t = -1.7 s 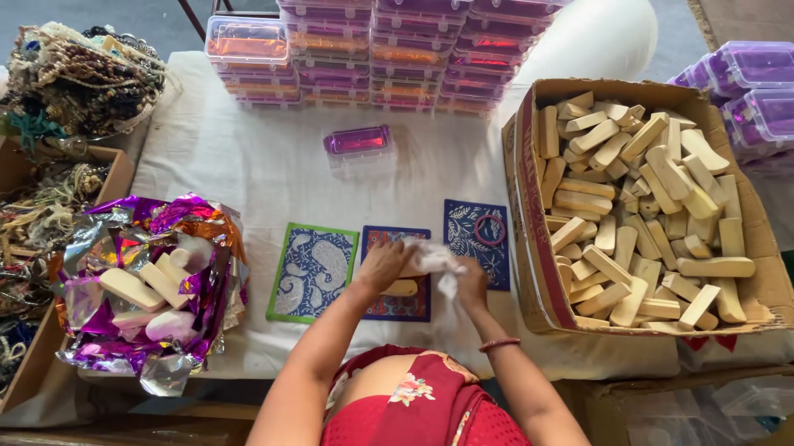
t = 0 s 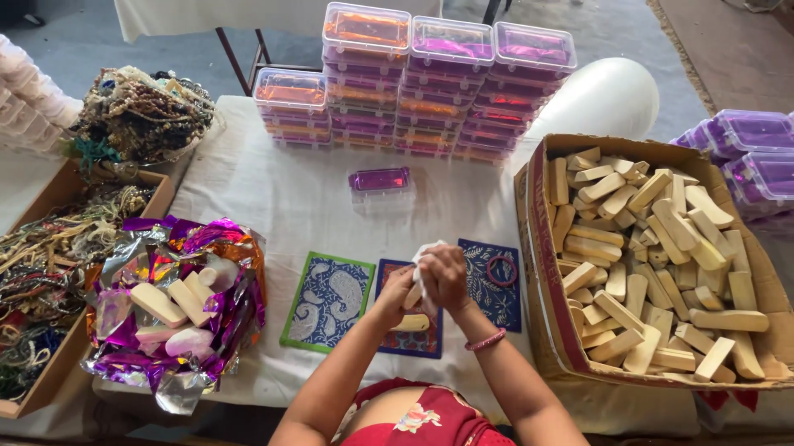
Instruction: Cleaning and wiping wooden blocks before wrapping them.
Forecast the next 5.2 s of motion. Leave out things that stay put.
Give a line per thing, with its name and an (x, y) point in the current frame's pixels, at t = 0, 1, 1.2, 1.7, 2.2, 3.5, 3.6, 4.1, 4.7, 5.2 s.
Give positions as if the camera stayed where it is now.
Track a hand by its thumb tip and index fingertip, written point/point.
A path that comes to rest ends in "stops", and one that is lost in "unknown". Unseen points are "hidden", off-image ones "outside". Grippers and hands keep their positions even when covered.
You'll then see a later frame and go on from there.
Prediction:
white wiping cloth: (426, 269) (441, 248) (408, 277) (394, 267) (414, 279) (424, 257) (394, 270) (401, 272) (440, 274) (437, 274)
pale wooden block: (413, 295) (425, 281) (420, 252) (428, 253) (437, 254) (401, 269) (407, 250) (422, 257) (375, 275) (375, 275)
pale wooden block: (409, 322) (409, 322) (409, 322) (409, 322) (409, 322) (409, 322) (409, 322) hidden hidden (411, 286)
left hand: (416, 267)/(425, 270) (426, 268)/(432, 262) (403, 261)/(418, 254) (407, 262)/(417, 254) (425, 259)/(435, 251) (409, 265)/(417, 260) (400, 264)/(411, 257) (406, 264)/(415, 255) (412, 312)/(422, 296) (417, 274)/(424, 269)
right hand: (423, 263)/(424, 261) (442, 244)/(441, 245) (408, 284)/(408, 272) (402, 274)/(413, 254) (412, 287)/(417, 274) (423, 254)/(424, 249) (397, 280)/(400, 265) (397, 286)/(400, 269) (462, 248)/(459, 243) (434, 254)/(435, 251)

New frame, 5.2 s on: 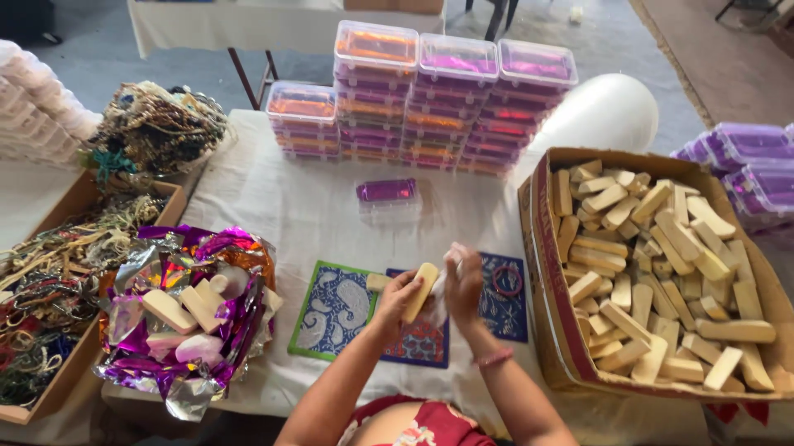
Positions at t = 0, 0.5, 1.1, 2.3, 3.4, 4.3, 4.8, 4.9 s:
white wiping cloth: (445, 280) (417, 285) (431, 281) (436, 266) (430, 268) (400, 292) (413, 289) (432, 261)
pale wooden block: (380, 282) (380, 282) (380, 282) (376, 268) hidden hidden hidden (420, 293)
pale wooden block: (419, 292) (432, 265) (420, 319) (427, 264) (434, 308) stops
left hand: (425, 281)/(432, 276) (428, 280)/(433, 270) (419, 281)/(435, 282) (414, 257)/(416, 252) (420, 280)/(423, 271) (403, 269)/(420, 273) (413, 277)/(427, 282) (425, 286)/(431, 291)
right hand: (442, 261)/(443, 258) (428, 290)/(432, 274) (424, 294)/(427, 277) (432, 267)/(440, 247) (425, 263)/(426, 255) (399, 299)/(399, 277) (414, 291)/(412, 274) (436, 266)/(434, 258)

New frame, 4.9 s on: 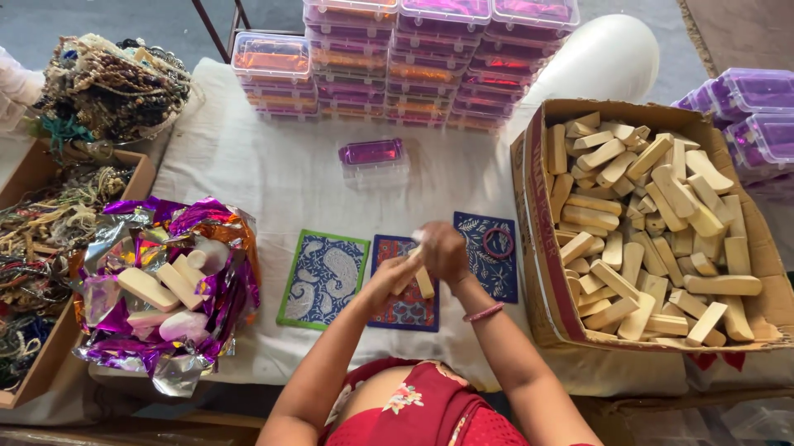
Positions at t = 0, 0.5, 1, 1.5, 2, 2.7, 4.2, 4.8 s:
white wiping cloth: (419, 235) (413, 238) (419, 234) (427, 280) (404, 243) (430, 212) (405, 318) (419, 260)
pale wooden block: (408, 269) (403, 275) (404, 272) (389, 268) (399, 275) (394, 254) (361, 261) (384, 281)
pale wooden block: (424, 281) (424, 281) (424, 281) (411, 255) (409, 256) (406, 256) (383, 332) (392, 289)
left hand: (413, 260)/(419, 265) (406, 259)/(417, 265) (404, 256)/(409, 262) (378, 254)/(398, 258) (392, 252)/(414, 256) (393, 242)/(411, 248) (355, 253)/(363, 253) (384, 253)/(405, 256)
right hand: (424, 240)/(421, 232) (414, 240)/(412, 230) (417, 238)/(417, 229) (417, 260)/(420, 255) (400, 244)/(396, 225) (434, 196)/(433, 187) (407, 327)/(402, 311) (408, 274)/(394, 258)

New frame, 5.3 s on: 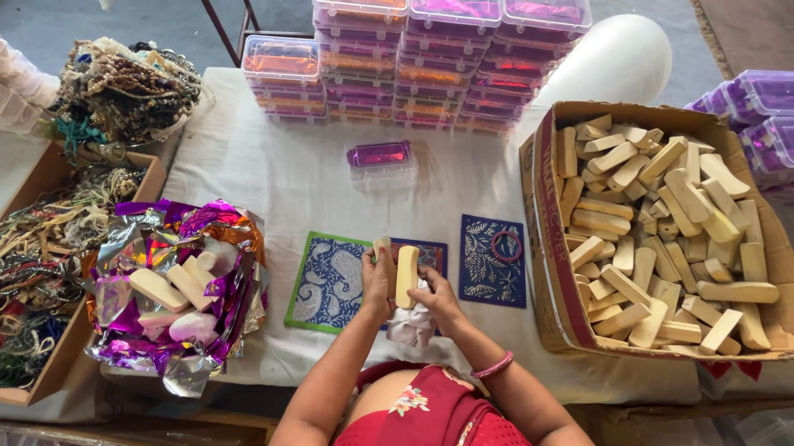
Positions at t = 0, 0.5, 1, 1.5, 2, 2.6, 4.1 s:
white wiping cloth: (412, 325) (416, 303) (421, 263) (396, 289) (413, 317) (405, 285) (415, 271)
pale wooden block: (382, 254) (388, 265) (409, 291) hidden hidden hidden hidden
pale wooden block: (406, 276) (399, 262) (418, 299) hidden hidden hidden hidden
left hand: (382, 248)/(381, 247) (373, 247)/(402, 243) (409, 259)/(426, 262) (395, 247)/(417, 242) (405, 265)/(393, 240) (386, 296)/(373, 255) (386, 295)/(371, 250)
right hand: (410, 290)/(413, 267) (411, 276)/(409, 253) (413, 239)/(413, 226) (393, 248)/(387, 241) (415, 277)/(416, 261) (385, 290)/(387, 271) (382, 290)/(380, 271)

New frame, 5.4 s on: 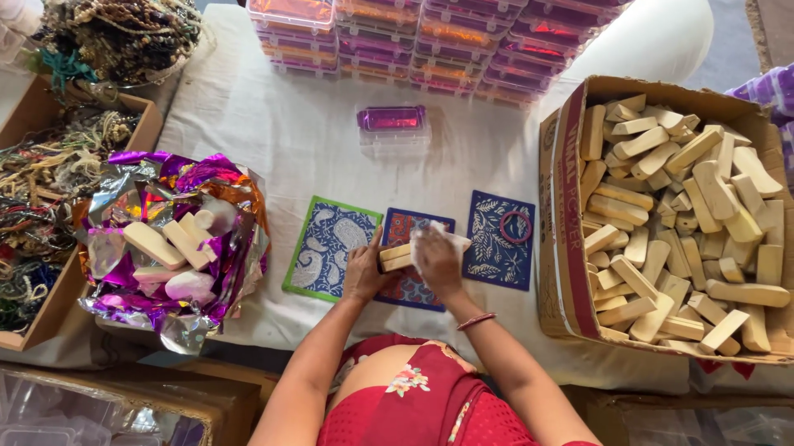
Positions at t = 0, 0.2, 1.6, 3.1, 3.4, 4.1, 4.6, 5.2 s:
white wiping cloth: (437, 247) (423, 248) (439, 239) (389, 267) (421, 227) (448, 241) (409, 248) (430, 246)
pale wooden block: (396, 253) hidden (421, 268) (413, 221) (414, 223) (416, 229) hidden hidden
pale wooden block: (398, 263) hidden (430, 276) (429, 219) (425, 227) (417, 242) hidden hidden
left hand: (402, 275)/(377, 226) (392, 270)/(376, 227) (427, 243)/(439, 239) (413, 233)/(433, 226) (414, 233)/(432, 231) (440, 252)/(419, 222) (398, 224)/(420, 224) (433, 251)/(440, 246)
right hand: (417, 250)/(416, 236) (398, 263)/(393, 249) (441, 221)/(443, 205) (395, 274)/(392, 249) (430, 226)/(434, 206) (440, 234)/(442, 219) (405, 254)/(420, 220) (423, 218)/(422, 222)

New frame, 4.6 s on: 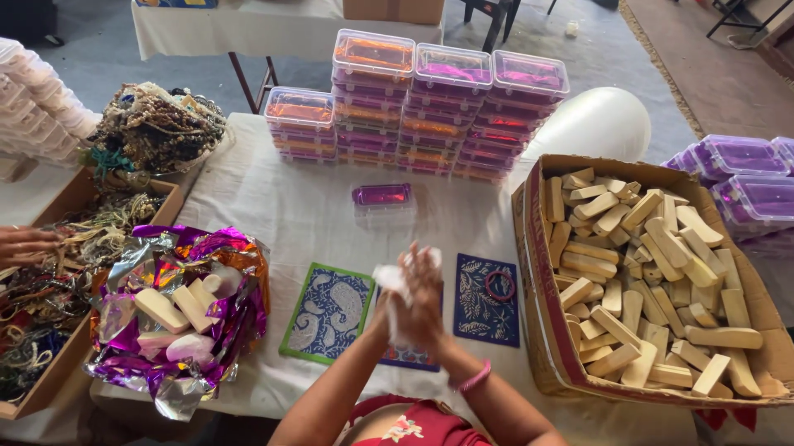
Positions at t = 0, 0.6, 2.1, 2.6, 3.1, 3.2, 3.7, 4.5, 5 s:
white wiping cloth: (397, 285) (418, 287) (415, 308) (413, 305) (405, 312) (401, 301) (399, 310) (408, 297) (448, 295)
pale wooden block: hidden hidden (392, 304) (393, 302) (389, 302) (383, 303) (386, 305) (404, 295) (415, 288)
pale wooden block: hidden hidden (395, 314) (395, 313) (389, 312) (389, 313) (389, 315) (407, 303) (419, 295)
left hand: (390, 270)/(410, 272) (421, 291)/(428, 288) (389, 322)/(370, 283) (394, 322)/(371, 282) (392, 321)/(370, 281) (389, 321)/(370, 281) (393, 322)/(374, 282) (383, 318)/(370, 284) (414, 306)/(414, 273)
right hand: (394, 291)/(406, 258) (410, 261)/(410, 266) (412, 297)/(412, 290) (409, 298)/(405, 281) (405, 292)/(405, 285) (393, 296)/(393, 289) (403, 287)/(409, 285) (387, 302)/(387, 291) (463, 274)/(461, 274)

